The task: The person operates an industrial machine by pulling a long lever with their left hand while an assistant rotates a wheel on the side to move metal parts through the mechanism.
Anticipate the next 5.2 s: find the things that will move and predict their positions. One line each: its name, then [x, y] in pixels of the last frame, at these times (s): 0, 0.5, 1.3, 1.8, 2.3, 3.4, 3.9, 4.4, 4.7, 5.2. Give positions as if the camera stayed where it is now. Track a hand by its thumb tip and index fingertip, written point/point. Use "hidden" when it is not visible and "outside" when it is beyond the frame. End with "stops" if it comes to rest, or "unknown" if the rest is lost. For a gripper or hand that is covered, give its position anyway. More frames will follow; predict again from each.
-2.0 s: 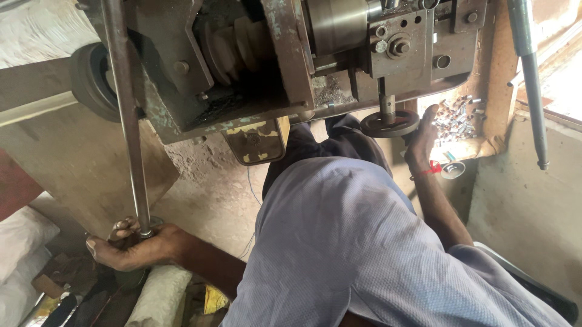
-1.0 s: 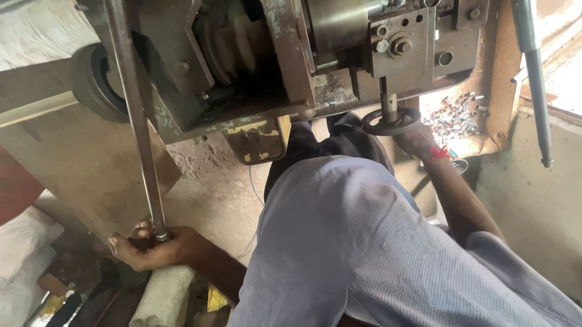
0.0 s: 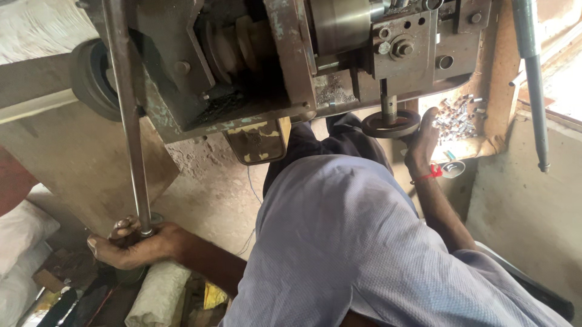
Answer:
left hand: [95, 245]/[94, 232] [99, 251]/[95, 234] [124, 241]/[105, 238] [95, 248]/[98, 234] [95, 248]/[91, 233] [98, 244]/[99, 231] [96, 248]/[91, 231] [90, 245]/[92, 233] stops
right hand: [440, 110]/[403, 114] [444, 109]/[406, 113] [375, 126]/[380, 125] [407, 134]/[402, 123] [436, 110]/[402, 112] [407, 141]/[398, 142] [369, 136]/[369, 131] [386, 135]/[378, 140] [438, 111]/[402, 114] [403, 124]/[394, 123]

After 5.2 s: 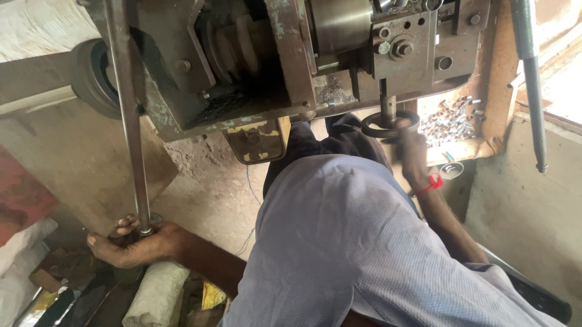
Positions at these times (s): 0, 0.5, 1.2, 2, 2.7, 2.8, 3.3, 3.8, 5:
left hand: [91, 243]/[93, 232] [97, 239]/[99, 228] [89, 244]/[90, 228] [94, 243]/[95, 232] [98, 241]/[96, 229] [109, 246]/[95, 244] [92, 245]/[90, 232] [90, 245]/[89, 231] [119, 222]/[97, 231]
right hand: [403, 123]/[394, 122] [379, 148]/[371, 146] [396, 119]/[396, 112] [438, 104]/[403, 112] [364, 138]/[363, 139] [371, 131]/[376, 129] [400, 128]/[394, 118] [432, 111]/[399, 114] [366, 131]/[368, 125]

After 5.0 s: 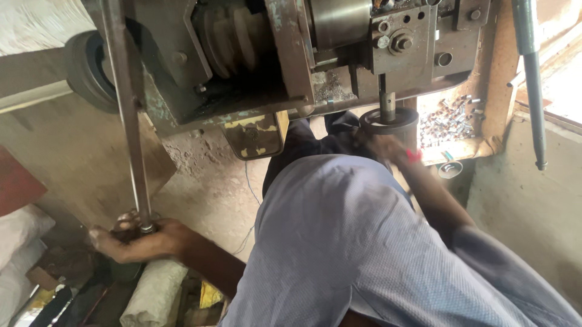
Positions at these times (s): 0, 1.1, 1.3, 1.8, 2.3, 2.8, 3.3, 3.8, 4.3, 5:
left hand: [119, 220]/[96, 229] [88, 242]/[90, 228] [89, 243]/[89, 230] [96, 241]/[94, 227] [123, 227]/[103, 234] [90, 240]/[95, 227] stops
right hand: [367, 131]/[368, 125] [438, 111]/[404, 114] [440, 109]/[403, 114] [367, 128]/[370, 127] [376, 129]/[371, 121] [399, 132]/[393, 122] [434, 113]/[403, 114] [441, 109]/[404, 119] [402, 132]/[396, 128] [381, 142]/[384, 128]

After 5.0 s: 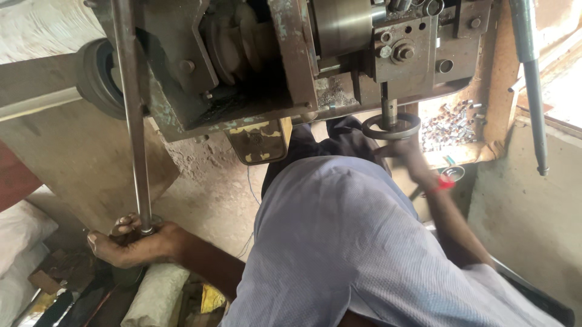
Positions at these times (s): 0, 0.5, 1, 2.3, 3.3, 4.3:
left hand: [92, 240]/[95, 229] [93, 242]/[95, 229] [94, 240]/[97, 229] [92, 238]/[94, 227] [93, 240]/[96, 227] [114, 233]/[110, 225]
right hand: [381, 144]/[384, 130] [427, 118]/[402, 118] [443, 109]/[404, 118] [381, 141]/[380, 137] [443, 109]/[406, 114] [385, 128]/[381, 124]

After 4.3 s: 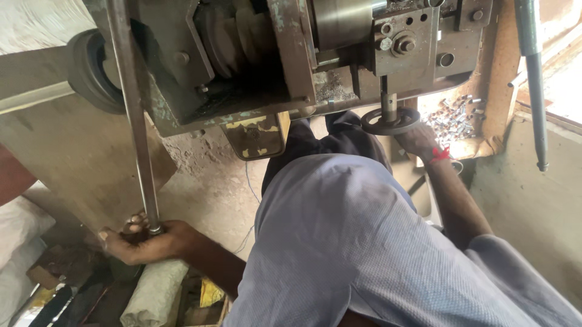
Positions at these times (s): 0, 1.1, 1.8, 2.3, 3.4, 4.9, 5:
left hand: [112, 234]/[107, 226] [87, 241]/[93, 231] [90, 241]/[91, 230] [135, 219]/[113, 237] [92, 241]/[95, 231] stops
right hand: [385, 126]/[380, 121] [437, 110]/[401, 115] [383, 124]/[380, 121] [386, 124]/[380, 119] [439, 109]/[404, 113] [385, 138]/[381, 131] [397, 131]/[393, 124]

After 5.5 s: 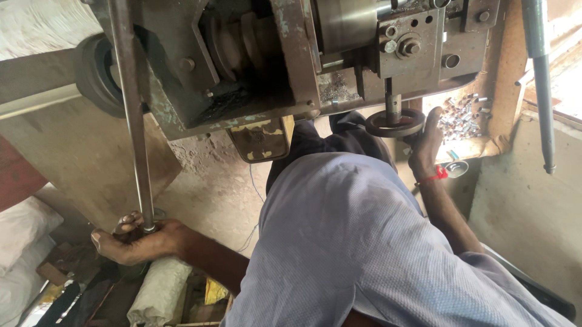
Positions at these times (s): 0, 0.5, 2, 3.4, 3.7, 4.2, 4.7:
left hand: [97, 239]/[101, 229] [98, 240]/[101, 230] [95, 241]/[98, 230] [99, 242]/[100, 231] [124, 240]/[110, 235] [95, 240]/[98, 231] [99, 240]/[106, 230]
right hand: [442, 112]/[408, 114] [445, 107]/[409, 114] [378, 135]/[374, 125] [405, 132]/[397, 137] [383, 124]/[380, 122] [397, 127]/[393, 119] [444, 111]/[409, 115]

